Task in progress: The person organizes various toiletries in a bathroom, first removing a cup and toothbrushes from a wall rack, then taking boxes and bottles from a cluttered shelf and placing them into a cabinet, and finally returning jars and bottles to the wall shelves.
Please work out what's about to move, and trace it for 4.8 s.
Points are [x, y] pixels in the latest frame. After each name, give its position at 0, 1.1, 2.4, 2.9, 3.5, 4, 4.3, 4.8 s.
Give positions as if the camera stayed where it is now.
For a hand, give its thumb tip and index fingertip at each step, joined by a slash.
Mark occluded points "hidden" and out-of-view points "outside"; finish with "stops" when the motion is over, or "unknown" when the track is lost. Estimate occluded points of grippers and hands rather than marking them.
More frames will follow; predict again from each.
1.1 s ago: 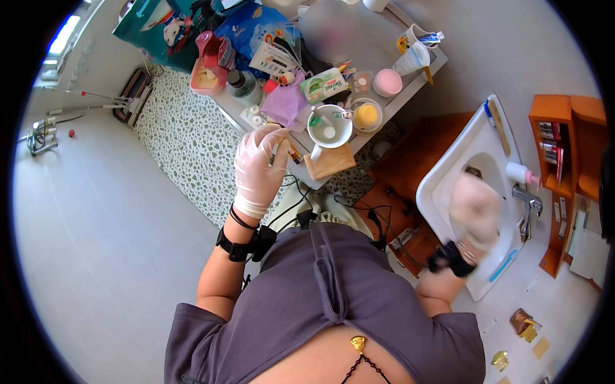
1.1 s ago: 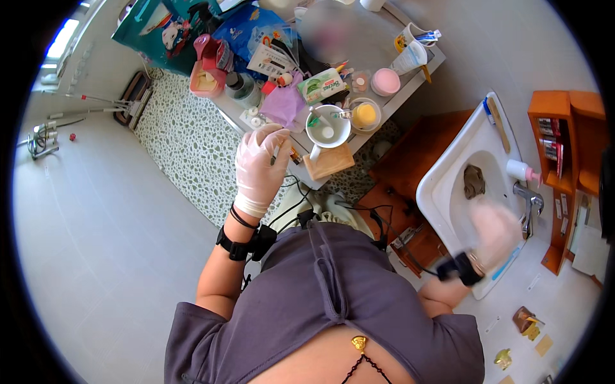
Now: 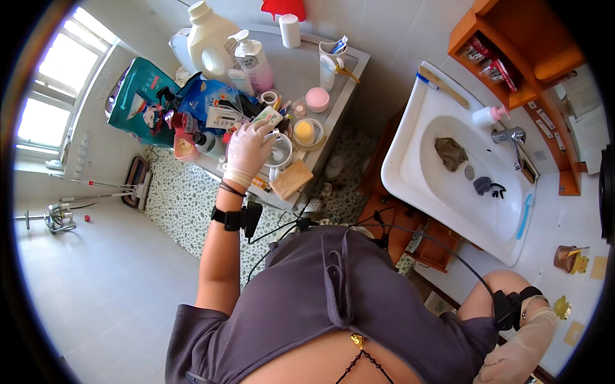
white mug with yellow handle: [330, 56] [330, 56] [335, 51] [388, 81] [401, 207] [407, 218] [399, 222] [408, 208]
bunch of toothpaste tubes: [338, 46] [338, 46] [342, 45] [389, 73] [392, 213] [415, 214] [406, 220] [334, 160]
left hand: [274, 139]/[273, 127] [250, 153]/[246, 141] [261, 136]/[261, 122] [277, 143]/[282, 125] [364, 228]/[373, 221] [387, 218]/[401, 209] [386, 210]/[395, 205] [310, 142]/[317, 131]
right hand: [499, 365]/[482, 379] [498, 340]/[492, 338] [345, 61]/[347, 64] [410, 105]/[409, 98] [405, 228]/[410, 216] [409, 231]/[415, 220] [402, 231]/[406, 222] [415, 224]/[419, 215]

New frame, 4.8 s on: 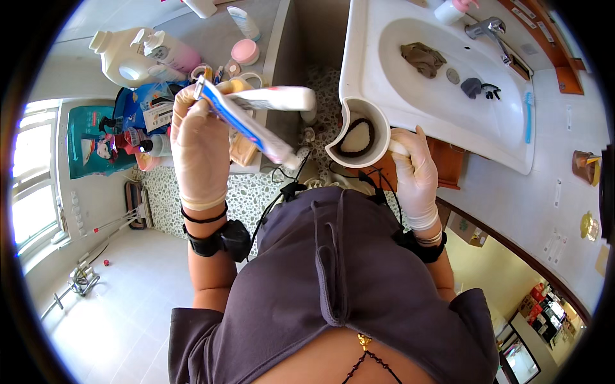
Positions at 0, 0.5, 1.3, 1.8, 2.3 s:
white mug with yellow handle: [358, 134] [351, 120] [351, 123] [382, 82] [345, 95]
bunch of toothpaste tubes: [252, 110] [271, 147] [300, 153] [301, 151] [289, 143]
left hand: [202, 107]/[209, 91] [275, 111]/[283, 117] [314, 117]/[324, 118] [330, 109]/[342, 101] [293, 79]/[339, 97]
right hand: [390, 150]/[390, 137] [381, 141]/[384, 127] [379, 140]/[381, 128] [404, 116]/[411, 97] [381, 133]/[393, 106]

